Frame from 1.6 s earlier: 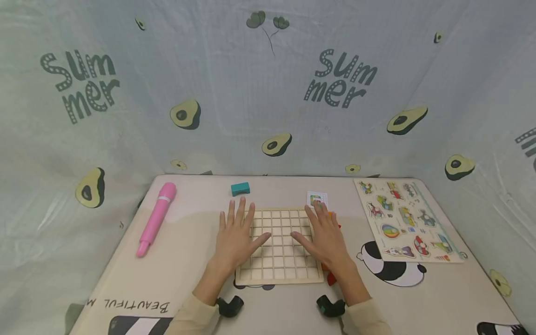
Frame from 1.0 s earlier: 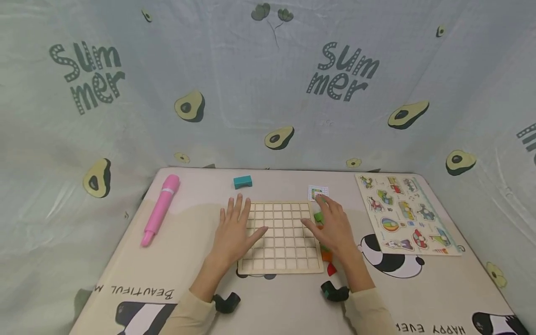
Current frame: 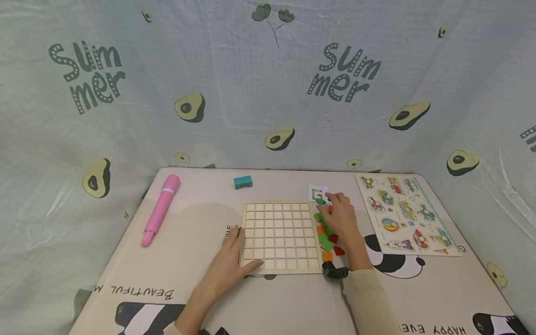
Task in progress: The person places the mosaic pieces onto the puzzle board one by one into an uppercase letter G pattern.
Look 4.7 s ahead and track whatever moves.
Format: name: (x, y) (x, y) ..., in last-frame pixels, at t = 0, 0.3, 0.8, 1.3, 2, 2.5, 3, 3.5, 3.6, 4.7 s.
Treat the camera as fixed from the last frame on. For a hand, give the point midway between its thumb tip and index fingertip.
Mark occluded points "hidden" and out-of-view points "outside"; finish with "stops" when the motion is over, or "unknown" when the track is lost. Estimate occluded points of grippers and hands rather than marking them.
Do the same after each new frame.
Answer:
dark green quarter-circle tile: (320, 201) (320, 201) (319, 201) (320, 202) (314, 202) (292, 199) (273, 203) (263, 211) (262, 212) (259, 215)
left hand: (249, 245) (248, 256) stops
right hand: (319, 200) (319, 201) (320, 201) (320, 203) (314, 202) (291, 197) (271, 200) (260, 206) (259, 207) (257, 211)

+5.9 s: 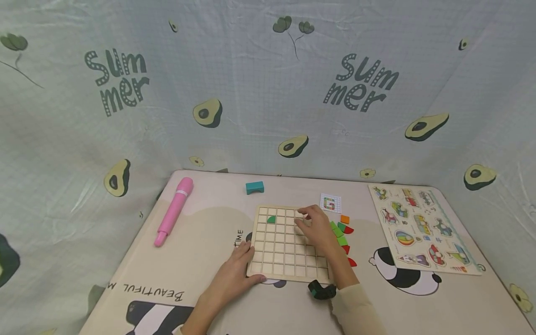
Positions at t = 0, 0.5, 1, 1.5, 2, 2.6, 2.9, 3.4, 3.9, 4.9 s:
light green square tile: (333, 225) hidden hidden hidden (332, 224) (331, 224) (330, 219) (315, 212) (300, 211) (284, 216)
right hand: (293, 216) (304, 213) (312, 213) (324, 215) (327, 222) (327, 223) (328, 217) (313, 212) (298, 210) (282, 214)

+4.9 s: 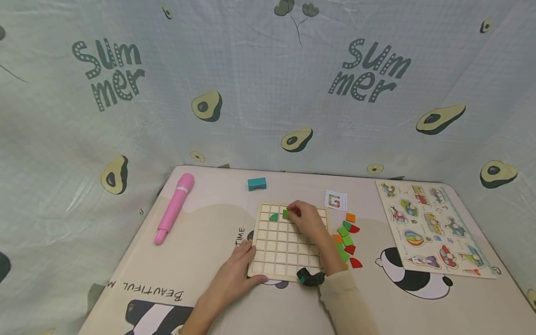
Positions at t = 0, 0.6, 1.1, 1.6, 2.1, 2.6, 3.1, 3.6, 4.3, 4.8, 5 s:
right hand: (284, 212) (281, 215) (280, 216) (281, 213) (292, 208) (310, 204) (329, 202) (344, 204) (346, 215) stops

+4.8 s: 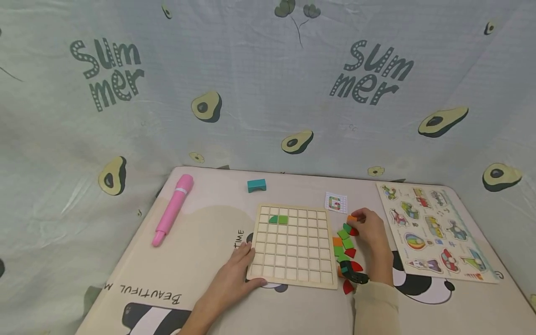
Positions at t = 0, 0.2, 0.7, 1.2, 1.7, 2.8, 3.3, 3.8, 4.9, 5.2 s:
orange square tile: (352, 220) (351, 219) (350, 215) (346, 212) (332, 211) (301, 215) (294, 219) stops
right hand: (347, 219) (348, 218) (349, 213) (345, 210) (331, 209) (299, 213) (291, 217) (290, 218) (319, 211) (334, 212)

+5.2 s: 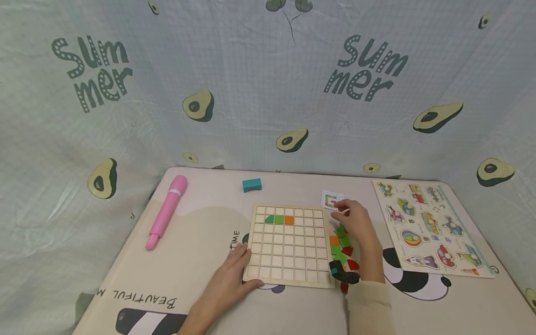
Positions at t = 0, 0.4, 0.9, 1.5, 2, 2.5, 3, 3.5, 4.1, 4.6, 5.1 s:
dark green quarter-circle tile: (344, 226) (344, 226) (344, 226) (343, 225) (344, 222) (343, 216) (337, 213) (319, 211) (303, 217) (297, 220) (298, 220)
right hand: (330, 210) (343, 215) (347, 227) (341, 226) (340, 223) (338, 216) (332, 212) (315, 212) (302, 216) (295, 219) (295, 218)

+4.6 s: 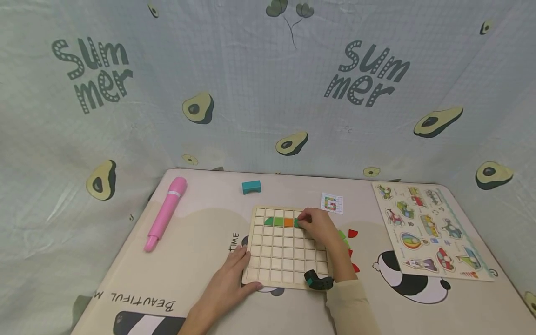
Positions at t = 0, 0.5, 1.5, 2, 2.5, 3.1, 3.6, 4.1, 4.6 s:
light green square tile: (339, 235) (339, 235) (339, 235) (339, 235) (338, 234) (338, 233) (326, 220) (303, 215) (285, 221)
right hand: (295, 222) (295, 220) (324, 213) (332, 222) (333, 232) (333, 232) (322, 221) (296, 217) (281, 221)

